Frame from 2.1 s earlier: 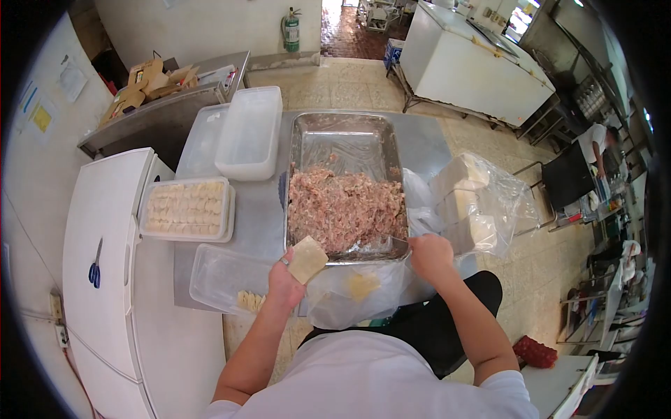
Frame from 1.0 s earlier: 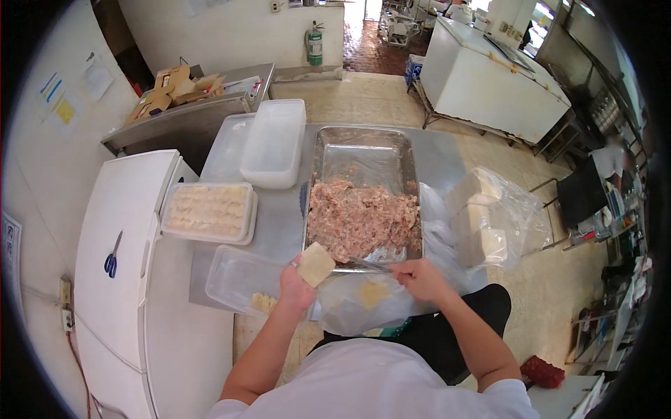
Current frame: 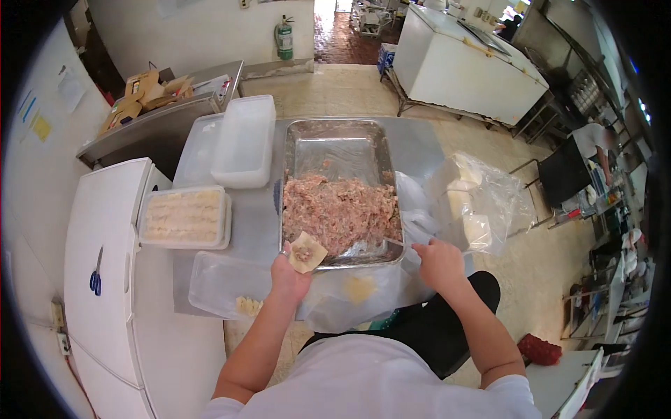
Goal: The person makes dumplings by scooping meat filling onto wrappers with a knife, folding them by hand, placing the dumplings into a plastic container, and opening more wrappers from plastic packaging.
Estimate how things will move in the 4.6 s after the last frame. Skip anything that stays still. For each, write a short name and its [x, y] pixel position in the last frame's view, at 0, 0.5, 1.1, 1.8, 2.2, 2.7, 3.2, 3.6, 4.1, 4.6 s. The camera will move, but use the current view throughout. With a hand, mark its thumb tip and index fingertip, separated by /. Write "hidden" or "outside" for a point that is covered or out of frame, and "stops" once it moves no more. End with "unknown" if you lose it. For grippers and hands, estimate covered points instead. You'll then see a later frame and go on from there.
metal table knife: [399, 244] [383, 249] [386, 251] [363, 262] [330, 266] [332, 270] [328, 275] [342, 270] [316, 267] [335, 263]
yellow dumpling wrapper: [306, 252] [309, 257] [308, 257] [295, 258] [302, 253] [305, 249] [298, 262] [308, 272] [322, 292] [257, 275]
left hand: [286, 242]/[299, 238] [289, 246]/[304, 243] [288, 246]/[303, 242] [273, 247]/[290, 243] [279, 246]/[299, 238] [284, 237]/[304, 232] [308, 276]/[303, 266] [333, 279]/[324, 273] [343, 295]/[336, 295] [268, 261]/[274, 276]
right hand: [424, 259]/[415, 249] [405, 257]/[404, 258] [412, 254]/[412, 255] [391, 269]/[380, 265] [369, 286]/[353, 271] [354, 292]/[343, 277] [366, 293]/[349, 283] [355, 294]/[353, 285] [338, 286]/[337, 283] [351, 289]/[354, 298]

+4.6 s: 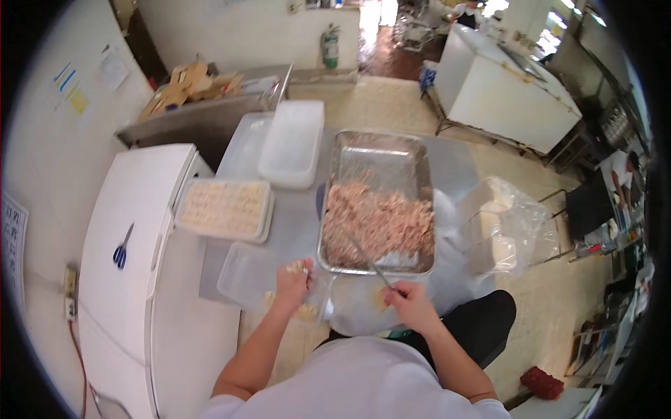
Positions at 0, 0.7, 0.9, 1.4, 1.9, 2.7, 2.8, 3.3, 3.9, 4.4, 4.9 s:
metal table knife: [373, 266] [365, 272] [366, 277] [366, 277] [400, 264] [402, 274] [399, 279] [445, 242] [433, 232] [430, 261] [405, 272]
yellow dumpling wrapper: [296, 269] [258, 288] [260, 292] stops
yellow dumpling wrapper: [379, 299] [379, 299] [379, 299] [379, 299] [379, 299] [395, 285] [402, 279] [374, 291] [368, 289] [363, 289] [357, 281]
left hand: [307, 258]/[312, 273] [260, 293]/[252, 294] [260, 294]/[253, 294] [261, 294]/[258, 292] [389, 304]/[386, 299] [384, 285]/[386, 283] [380, 280]/[384, 279] [371, 291]/[377, 288] [363, 281]/[371, 279] [354, 278]/[364, 277] [344, 266]/[362, 267]
right hand: [385, 292]/[386, 302] [376, 296]/[376, 303] [376, 298]/[376, 305] [375, 299]/[375, 306] [406, 289]/[403, 295] [403, 288]/[404, 289] [399, 287]/[400, 286] [462, 260]/[454, 252] [451, 245]/[453, 245] [450, 270]/[450, 270] [429, 293]/[419, 285]

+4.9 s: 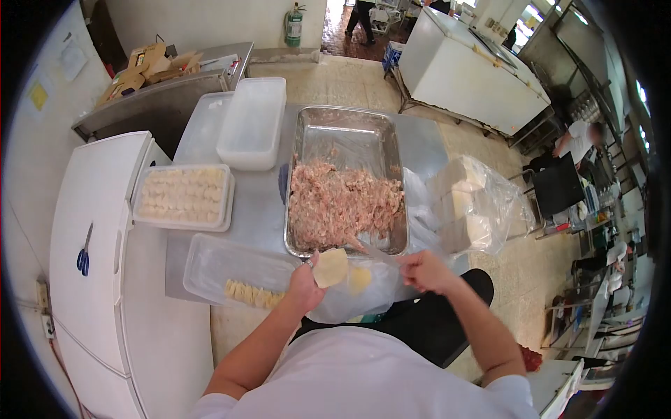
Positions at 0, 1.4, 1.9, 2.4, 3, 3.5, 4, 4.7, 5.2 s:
metal table knife: [380, 255] [385, 245] [397, 242] [399, 246] [368, 253] [360, 256] [353, 258] [372, 255] [341, 248]
yellow dumpling wrapper: [330, 268] [318, 231] [326, 246] [326, 250] [331, 247] [327, 237] [332, 229] [317, 248] [335, 277]
left hand: [314, 252]/[333, 252] [296, 219]/[310, 217] [304, 231]/[323, 229] [306, 234]/[323, 233] [310, 233]/[328, 231] [303, 228]/[322, 223] [308, 214]/[329, 217] [334, 265]/[328, 251] [356, 291]/[342, 279]
right hand: [406, 276]/[395, 268] [411, 274]/[402, 255] [421, 253]/[421, 254] [422, 251]/[422, 252] [395, 277]/[386, 266] [392, 284]/[381, 267] [368, 281]/[362, 267] [409, 278]/[401, 265] [350, 279]/[348, 275]

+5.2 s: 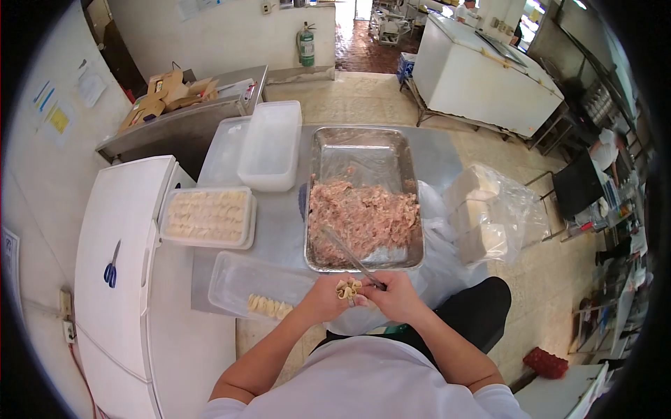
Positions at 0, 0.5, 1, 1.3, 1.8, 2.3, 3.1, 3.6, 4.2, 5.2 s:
metal table knife: [354, 262] [356, 255] [327, 278] [330, 282] [339, 272] [390, 257] [396, 269] [398, 273] [405, 265] [384, 280]
yellow dumpling wrapper: [348, 289] [260, 276] [231, 291] [244, 296] stops
pale dumpling wrapper: [378, 292] [378, 292] [378, 292] [378, 292] [378, 292] [378, 292] [378, 292] [383, 289] [346, 275] [346, 283]
left hand: [369, 302]/[356, 291] [269, 265]/[271, 274] [240, 292]/[235, 298] [244, 300]/[233, 302] [245, 302]/[238, 297] [379, 307]/[376, 299] [378, 295]/[377, 293] [383, 292]/[380, 287] [343, 266]/[347, 265] [360, 302]/[360, 288]
right hand: [362, 291]/[362, 288] [361, 289]/[360, 290] [339, 301]/[344, 310] [340, 303]/[344, 312] [350, 294]/[354, 304] [395, 285]/[395, 295] [400, 296]/[399, 301] [390, 302]/[392, 301] [396, 293]/[397, 295] [387, 300]/[393, 298]

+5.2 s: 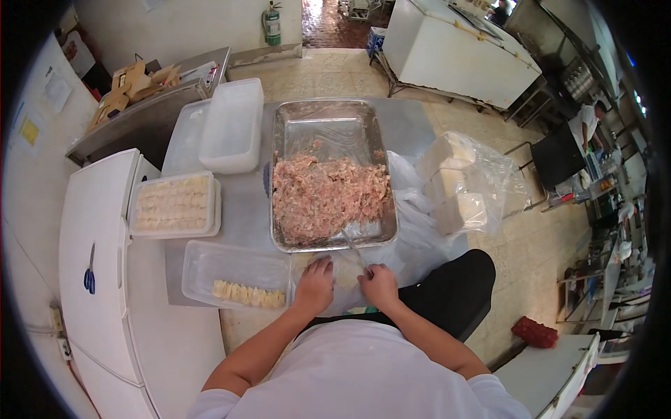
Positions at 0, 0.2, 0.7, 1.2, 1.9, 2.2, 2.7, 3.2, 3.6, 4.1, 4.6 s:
metal table knife: [358, 257] [359, 261] [361, 259] [386, 223] [383, 215] [377, 222] [375, 233] [380, 225] [373, 233] [353, 241] [330, 242]
yellow dumpling wrapper: [347, 274] [350, 277] [327, 263] [297, 252] [295, 242] [298, 242] [299, 243] [300, 245] [297, 246] [299, 244] [294, 230]
left hand: [334, 281]/[333, 267] [350, 289]/[351, 276] [318, 259]/[325, 254] [295, 248]/[297, 241] [279, 234]/[297, 228] [282, 233]/[300, 225] unknown
right hand: [362, 278]/[368, 275] [362, 277]/[366, 276] [364, 271]/[365, 276] [401, 250]/[396, 238] [401, 227]/[395, 222] [400, 232]/[394, 228] [401, 234]/[401, 235] [409, 231]/[406, 231] [403, 238]/[398, 239] [379, 255]/[370, 247] [369, 268]/[353, 249]

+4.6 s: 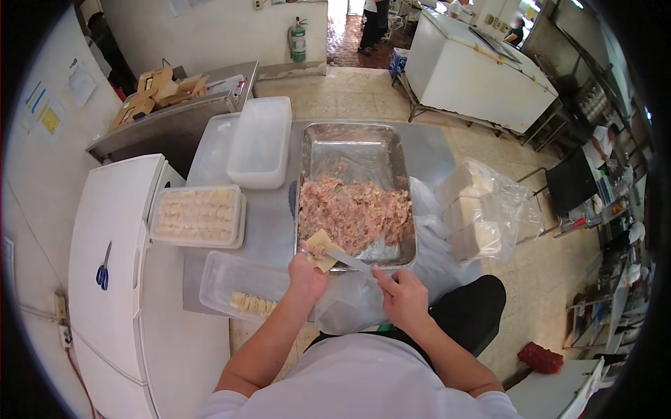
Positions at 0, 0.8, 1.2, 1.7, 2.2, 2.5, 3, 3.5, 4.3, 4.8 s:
metal table knife: [353, 263] [348, 269] [349, 269] [342, 282] [356, 267] [328, 271] [352, 258] [346, 268] [294, 288] [294, 286]
yellow dumpling wrapper: [321, 250] [309, 251] [328, 252] [320, 272] [340, 289] [337, 297] [240, 281] [226, 294] stops
left hand: [300, 243]/[319, 238] [290, 243]/[310, 238] [304, 245]/[322, 241] [334, 290]/[329, 275] [359, 300]/[348, 288] [356, 307]/[348, 292] [247, 274]/[248, 282] [229, 299]/[217, 298] stops
right hand: [389, 289]/[375, 271] [382, 294]/[368, 276] [371, 290]/[363, 277] [382, 295]/[367, 286] [356, 298]/[354, 292] [346, 295]/[343, 294] [357, 287]/[354, 288] [354, 293]/[353, 293] [302, 312]/[308, 319] [302, 310]/[308, 316]

